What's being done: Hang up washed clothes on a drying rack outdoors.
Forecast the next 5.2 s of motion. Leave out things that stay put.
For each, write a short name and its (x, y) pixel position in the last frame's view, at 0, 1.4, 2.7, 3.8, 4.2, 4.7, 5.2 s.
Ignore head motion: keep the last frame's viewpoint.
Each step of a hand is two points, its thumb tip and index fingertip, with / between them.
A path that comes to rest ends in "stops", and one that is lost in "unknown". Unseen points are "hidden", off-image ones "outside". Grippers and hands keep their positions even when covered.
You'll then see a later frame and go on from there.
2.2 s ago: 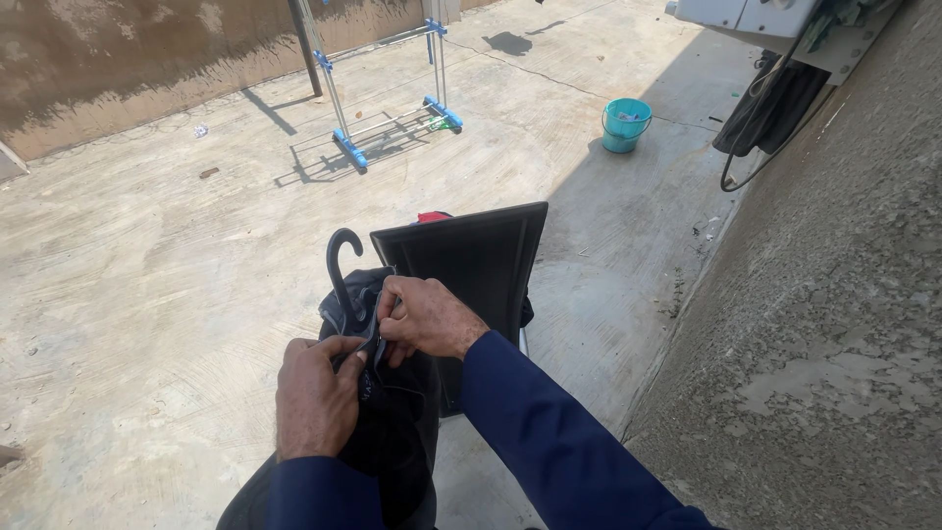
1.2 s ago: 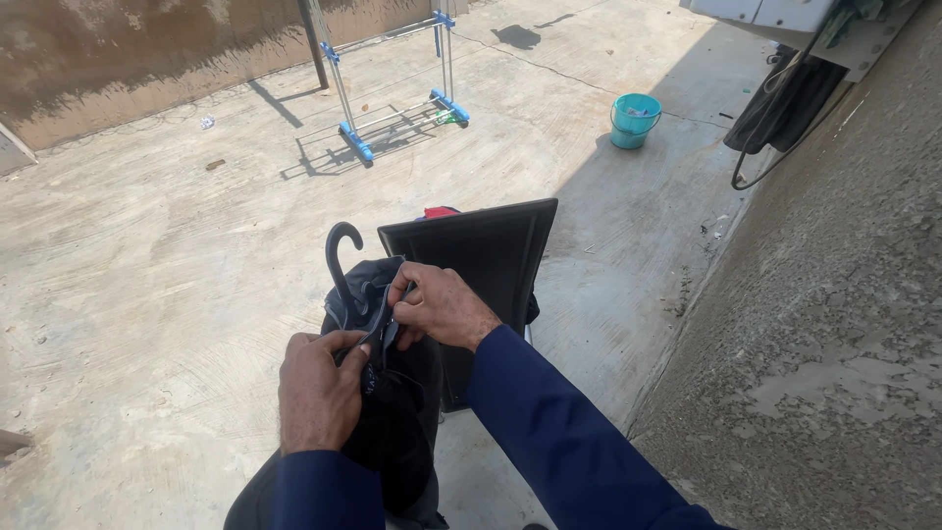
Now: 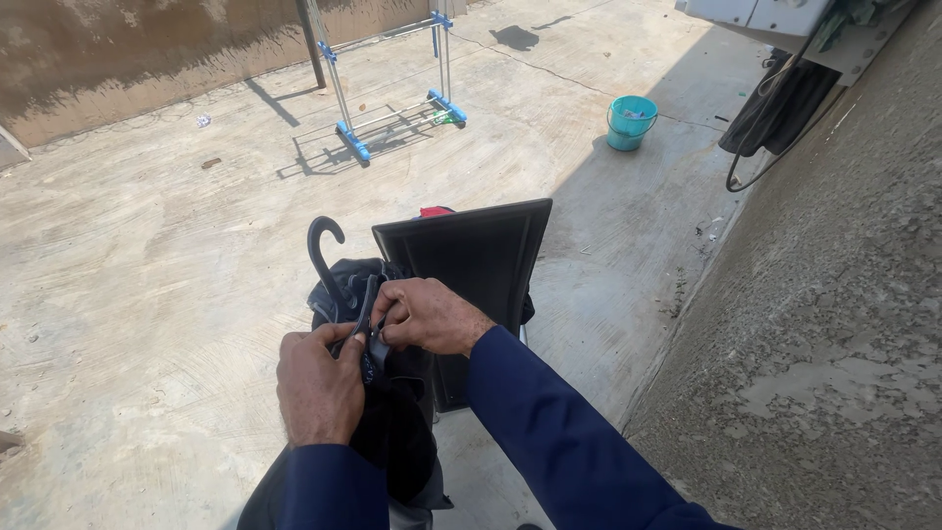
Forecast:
left hand: (360, 334)/(355, 336) (365, 342)/(357, 342) (369, 354)/(367, 348) (365, 339)/(360, 339) (362, 338)/(357, 341) (366, 336)/(360, 340) (375, 344)/(366, 342)
right hand: (384, 338)/(380, 326) (388, 347)/(380, 329) (387, 330)/(392, 319) (378, 340)/(380, 332) (378, 313)/(386, 330) (387, 331)/(389, 324) (386, 325)/(392, 321)

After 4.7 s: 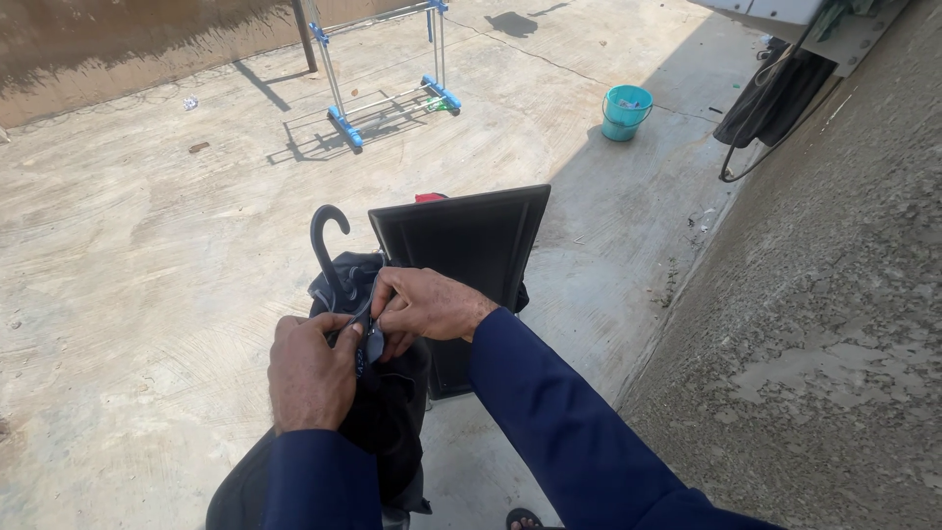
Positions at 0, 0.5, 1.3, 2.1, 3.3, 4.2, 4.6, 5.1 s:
right hand: (381, 320)/(383, 313) (380, 314)/(386, 310) (381, 314)/(381, 314) (370, 330)/(373, 321) (388, 332)/(390, 321) (370, 317)/(371, 314) (368, 324)/(369, 322) (350, 327)/(363, 315)

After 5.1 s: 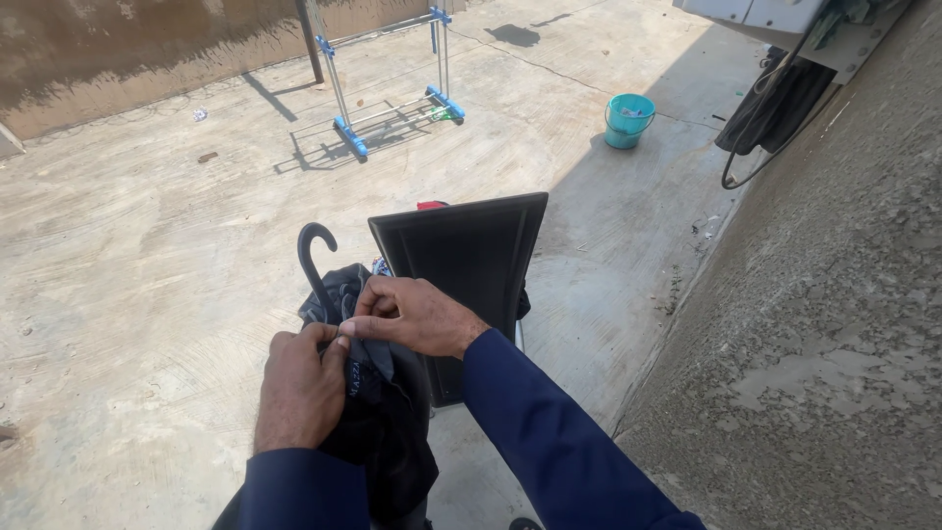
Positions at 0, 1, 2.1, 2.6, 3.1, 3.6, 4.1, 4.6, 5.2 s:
dark trousers: (375, 420) (380, 396) (332, 371) (300, 345) (307, 357) (312, 383) (331, 386) (328, 372) (243, 328)
dark plastic hanger: (333, 315) (331, 303) (270, 301) (222, 258) (241, 277) (258, 278) (279, 268) (238, 266) (153, 282)
left hand: (344, 335)/(338, 344) (325, 348)/(326, 347) (246, 326)/(235, 312) (204, 291)/(170, 255) (225, 309)/(211, 278) (201, 278)/(204, 266) (251, 316)/(246, 282) (238, 319)/(221, 305) (180, 335)/(150, 330)
right hand: (349, 332)/(362, 320) (374, 299)/(375, 265) (413, 233)/(424, 241) (342, 289)/(353, 278) (352, 258)/(368, 206) (313, 304)/(325, 297) (331, 307)/(351, 297) (347, 278)/(360, 252) (182, 373)/(226, 318)

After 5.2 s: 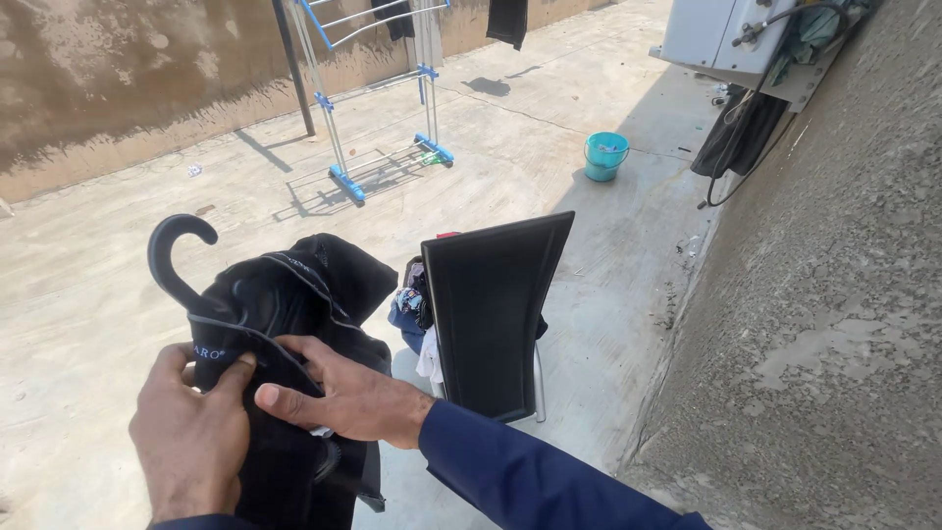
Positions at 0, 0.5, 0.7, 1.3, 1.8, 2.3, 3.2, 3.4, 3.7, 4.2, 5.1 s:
dark trousers: (302, 353) (308, 406) (300, 398) (224, 338) (202, 247) (203, 173) (290, 91) (317, 86) (348, 54) (397, 35) (466, 20)
dark plastic hanger: (218, 317) (287, 299) (289, 292) (219, 245) (191, 188) (226, 131) (313, 64) (340, 59) (367, 30) (421, 10) outside
left hand: (244, 363)/(212, 362) (292, 359)/(290, 338) (212, 325)/(209, 301) (160, 273)/(139, 266) (165, 213)/(147, 205) (188, 139)/(187, 136) (297, 59)/(307, 59) (325, 45)/(333, 45) (359, 20)/(366, 21) outside (483, 5)/(479, 17)
right hand: (273, 386)/(279, 348) (264, 340)/(260, 340) (274, 324)/(263, 326) (211, 255)/(200, 274) (185, 179)/(169, 214) (223, 116)/(208, 145) (312, 53)/(298, 62) (340, 55)/(326, 66) (365, 19)/(355, 36) (411, 1)/(414, 16) outside

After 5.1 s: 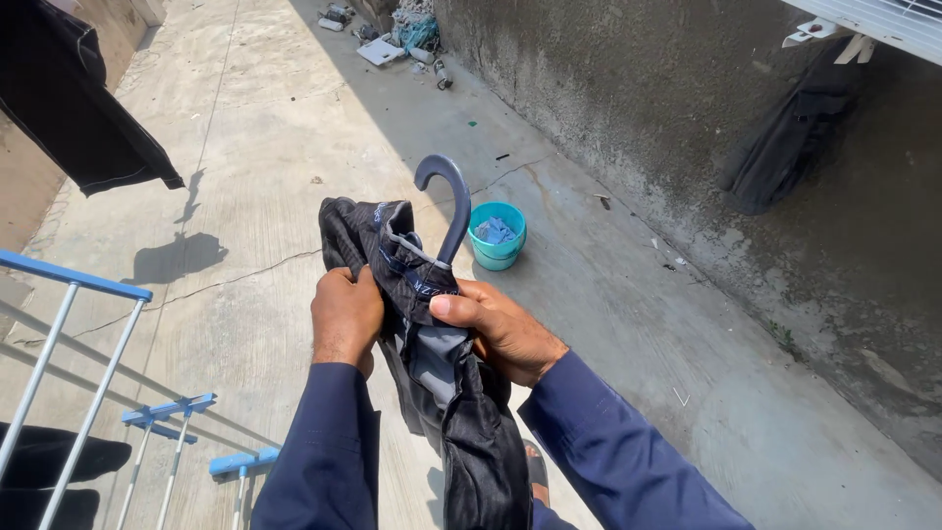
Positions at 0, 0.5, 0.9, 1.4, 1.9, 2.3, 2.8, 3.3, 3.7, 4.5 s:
dark trousers: (439, 361) (396, 253) (317, 206) (148, 111) (51, 74) (6, 42) outside outside (4, 94) (15, 121)
dark plastic hanger: (437, 272) (335, 204) (199, 126) (103, 45) outside outside outside outside outside outside
left hand: (371, 270)/(370, 292) (300, 211)/(307, 235) (196, 142)/(215, 144) (55, 90)/(72, 96) outside outside outside outside outside outside
right hand: (441, 303)/(415, 311) (401, 167)/(379, 169) (347, 197)/(347, 186) (172, 163)/(156, 123) (41, 80)/(63, 69) outside outside outside outside outside

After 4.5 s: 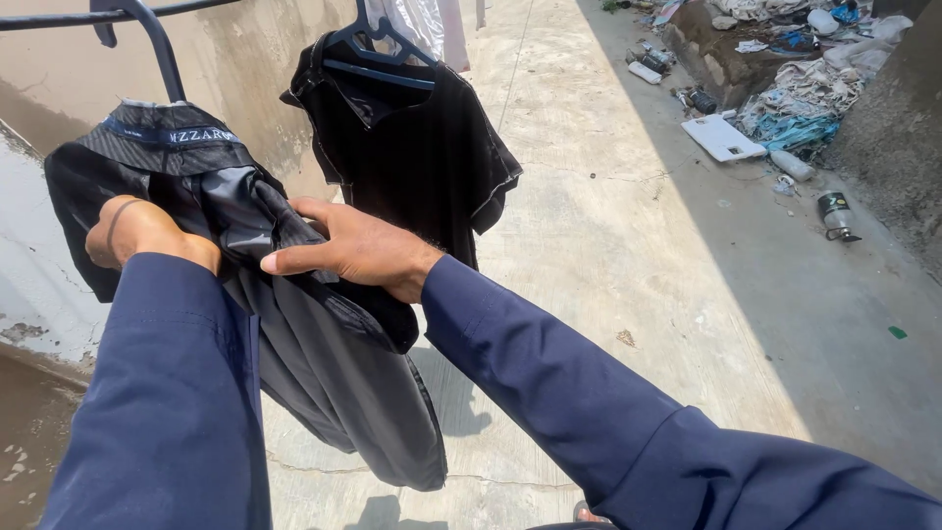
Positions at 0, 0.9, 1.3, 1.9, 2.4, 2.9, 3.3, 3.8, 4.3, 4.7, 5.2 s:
dark trousers: (272, 294) (354, 316) (354, 316) hidden hidden hidden hidden hidden hidden hidden hidden
left hand: (121, 216)/(123, 226) (153, 135)/(199, 127) (509, 193)/(525, 208) (855, 365)/(859, 364) outside outside outside outside outside outside outside
right hand: (266, 261)/(262, 222) (430, 195)/(416, 180) (607, 314)/(586, 302) outside/(903, 429) outside outside outside outside outside outside outside

